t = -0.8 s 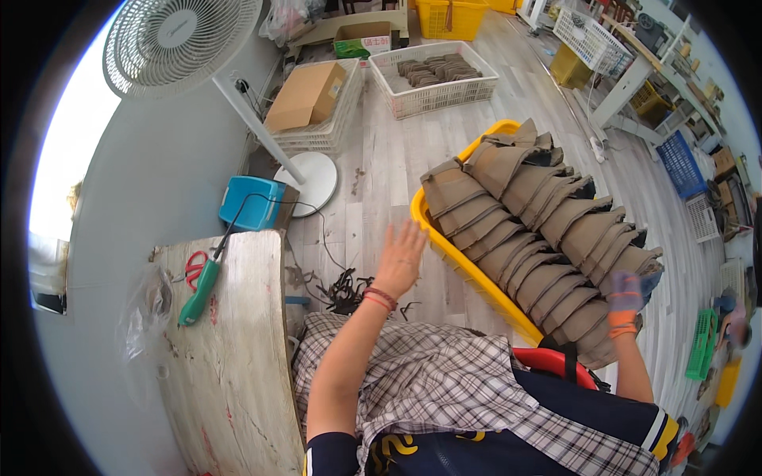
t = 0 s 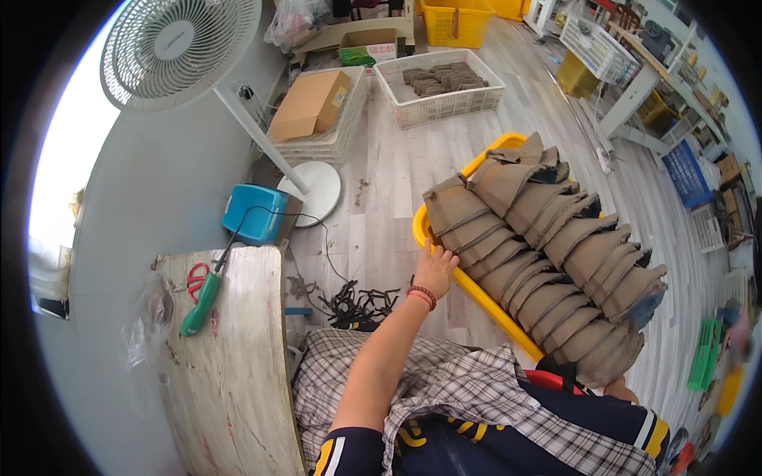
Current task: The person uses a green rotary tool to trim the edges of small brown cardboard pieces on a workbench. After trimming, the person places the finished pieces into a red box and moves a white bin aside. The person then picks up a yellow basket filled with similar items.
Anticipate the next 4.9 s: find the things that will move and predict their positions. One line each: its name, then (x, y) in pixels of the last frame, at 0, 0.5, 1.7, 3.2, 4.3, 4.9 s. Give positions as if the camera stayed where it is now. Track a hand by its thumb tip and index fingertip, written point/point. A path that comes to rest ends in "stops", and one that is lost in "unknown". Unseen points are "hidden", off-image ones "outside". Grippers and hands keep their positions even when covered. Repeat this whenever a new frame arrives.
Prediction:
yellow basket filled with stacked brown pieces: (536, 255) (513, 256) (421, 220) (423, 215) stops
left hand: (450, 266)/(451, 263) (431, 299)/(428, 289) (357, 308)/(349, 302) (322, 429)/(314, 422) (296, 422)/(273, 415) (286, 421)/(271, 415)
right hand: (615, 328)/(605, 327) (631, 284)/(620, 283) (575, 224)/(562, 225) (546, 229)/(558, 229) (461, 261)/(463, 234) (468, 263)/(468, 237)

